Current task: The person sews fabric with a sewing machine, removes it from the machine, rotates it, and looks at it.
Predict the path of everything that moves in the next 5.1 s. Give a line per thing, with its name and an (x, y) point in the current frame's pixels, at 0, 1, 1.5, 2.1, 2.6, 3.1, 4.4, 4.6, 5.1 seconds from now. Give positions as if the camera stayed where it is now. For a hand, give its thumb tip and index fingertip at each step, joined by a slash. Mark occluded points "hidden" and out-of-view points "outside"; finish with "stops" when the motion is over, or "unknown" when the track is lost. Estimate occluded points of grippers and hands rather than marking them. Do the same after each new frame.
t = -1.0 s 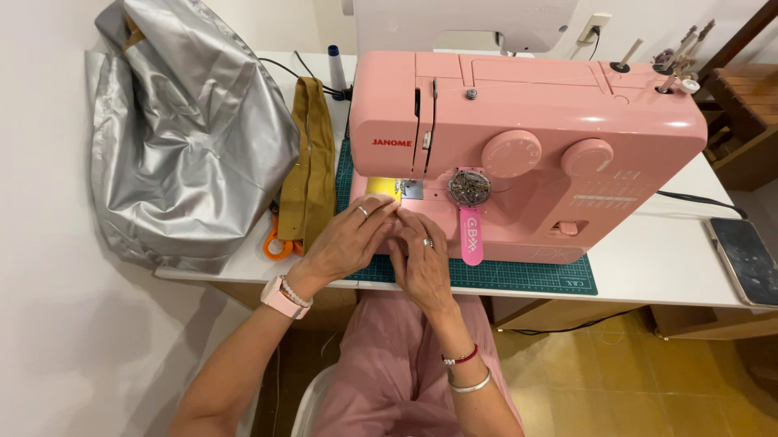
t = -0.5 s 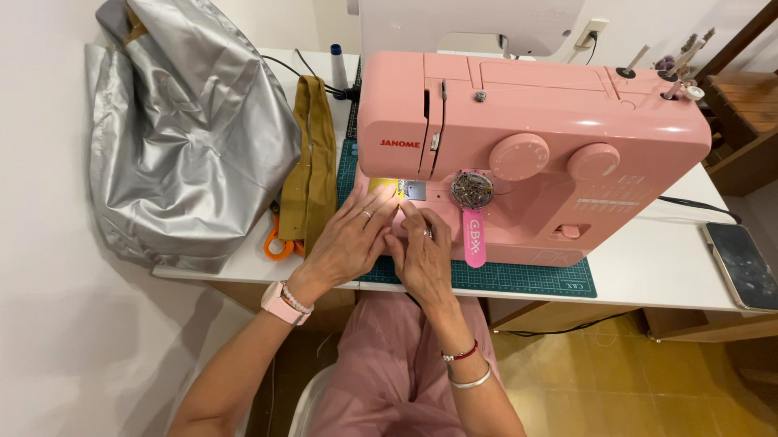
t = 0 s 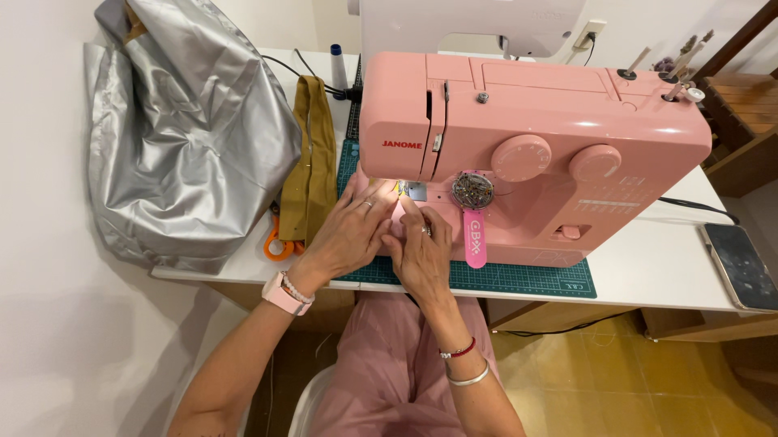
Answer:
mustard fabric strip: (387, 185) (382, 185) (381, 187) (388, 187) (373, 187) (331, 134) (327, 171) (323, 174) (310, 145)
mustard fabric strip with pins: (309, 168) (309, 168) (309, 168) (309, 168) (309, 168) (309, 168) (296, 173) (297, 156) (280, 139)
left hand: (392, 220)/(399, 193) (369, 175)/(401, 164) (378, 170)/(369, 172) (383, 170)/(377, 177) (385, 175)/(397, 161) (318, 154)/(314, 150) (304, 266)/(318, 243) (297, 233)/(310, 209) (294, 152)/(288, 139)
right hand: (385, 238)/(403, 215) (745, 141)/(716, 122) (699, 134)/(681, 111) (454, 182)/(449, 184) (448, 181)/(453, 180) (290, 258)/(286, 251) (350, 269)/(338, 260) (337, 261)/(322, 241) (291, 211)/(289, 193)

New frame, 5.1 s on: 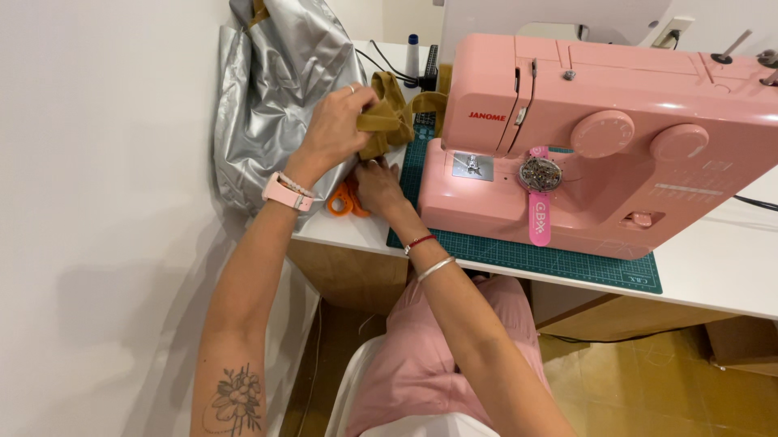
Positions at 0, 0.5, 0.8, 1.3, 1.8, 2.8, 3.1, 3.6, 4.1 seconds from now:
mustard fabric strip: (391, 120) (406, 148) (412, 157) (408, 162) (402, 167) (404, 146) (402, 221) (390, 180) (376, 168)
mustard fabric strip with pins: (384, 103) (392, 125) stops
small orange thread snips: hidden hidden (428, 252) (417, 217) (400, 211) hidden hidden hidden hidden
left hand: (376, 126)/(373, 114) (389, 171)/(390, 150) (406, 180)/(408, 188) (404, 201)/(401, 202) (358, 144)/(362, 151) (388, 153)/(393, 140) (369, 207)/(402, 204) (382, 32)/(404, 37) outside
right hand: (359, 187)/(358, 171) (373, 171)/(391, 150) (435, 250)/(421, 219) (423, 214)/(409, 210) (407, 224)/(407, 198) (408, 166)/(417, 155) (383, 169)/(365, 147) (399, 286)/(369, 270) (398, 335)/(374, 322)

